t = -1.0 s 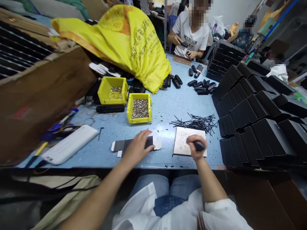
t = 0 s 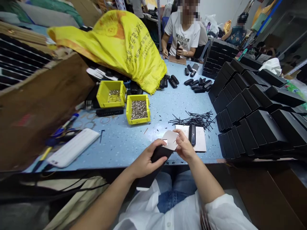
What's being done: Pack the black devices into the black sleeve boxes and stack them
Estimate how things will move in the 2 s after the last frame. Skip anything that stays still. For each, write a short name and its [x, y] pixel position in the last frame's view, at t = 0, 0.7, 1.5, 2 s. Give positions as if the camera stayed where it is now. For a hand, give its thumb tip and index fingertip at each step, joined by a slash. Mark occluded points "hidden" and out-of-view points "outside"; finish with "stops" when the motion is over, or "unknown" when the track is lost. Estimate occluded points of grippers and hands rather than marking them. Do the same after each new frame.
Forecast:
black oblong device: [192, 134] [192, 134] [179, 132] [160, 139]
black sleeve box: [156, 161] [162, 161] [164, 135] [159, 142]
left hand: [165, 160]/[166, 145] [173, 157]/[165, 129] [156, 136]/[157, 134] [163, 145]/[156, 132]
right hand: [174, 139]/[171, 135] [170, 145]/[165, 140] [169, 140]/[181, 130] [179, 108]/[179, 109]

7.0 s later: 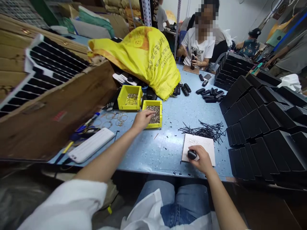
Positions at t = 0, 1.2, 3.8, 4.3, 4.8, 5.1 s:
black oblong device: [192, 155] [196, 146] [208, 151] stops
black sleeve box: hidden hidden [169, 178] [171, 180] [172, 172] [171, 179]
left hand: [158, 119]/[159, 117] [179, 151]/[172, 150] [179, 173]/[184, 164] [172, 153]/[184, 167] [171, 155]/[186, 161] [175, 160]/[187, 167]
right hand: [192, 157]/[190, 149] [205, 137]/[203, 139] [183, 168]/[186, 157] [179, 161]/[181, 151] [187, 158]/[192, 146] [188, 161]/[189, 160]

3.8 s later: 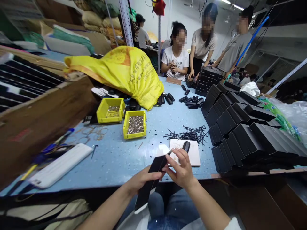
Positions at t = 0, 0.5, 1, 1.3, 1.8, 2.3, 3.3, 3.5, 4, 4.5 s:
black oblong device: [186, 148] [186, 148] [186, 148] [186, 148] [186, 148] [186, 148] [186, 148] [186, 148] [184, 153] [166, 152]
black sleeve box: [151, 180] [153, 181] [154, 174] [152, 179] [157, 183] [161, 178] [158, 168] [159, 168] [149, 155] [148, 157]
left hand: [161, 174]/[167, 166] [155, 156]/[168, 169] [152, 157]/[169, 163] [156, 160]/[169, 167] [158, 170]/[175, 172] [163, 179]/[170, 173] [165, 171]/[158, 151] [167, 170]/[162, 147] [144, 149]/[147, 146] [150, 161]/[142, 152]
right hand: [165, 168]/[166, 157] [161, 162]/[162, 152] [168, 157]/[172, 145] [169, 160]/[170, 159] [177, 151]/[173, 145] [171, 162]/[175, 157] [164, 168]/[159, 157] [163, 163]/[160, 156] [185, 155]/[182, 149] [156, 162]/[165, 144]

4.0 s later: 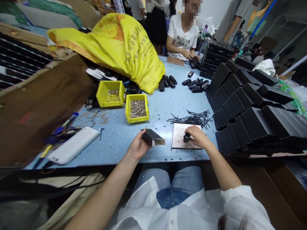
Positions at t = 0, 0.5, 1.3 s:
black oblong device: [187, 137] [169, 134] hidden
left hand: [147, 132]/[151, 129] [154, 143]/[146, 134] [161, 144]/[153, 127]
right hand: [188, 139]/[185, 133] [159, 144]/[168, 128] [180, 130]/[178, 126]

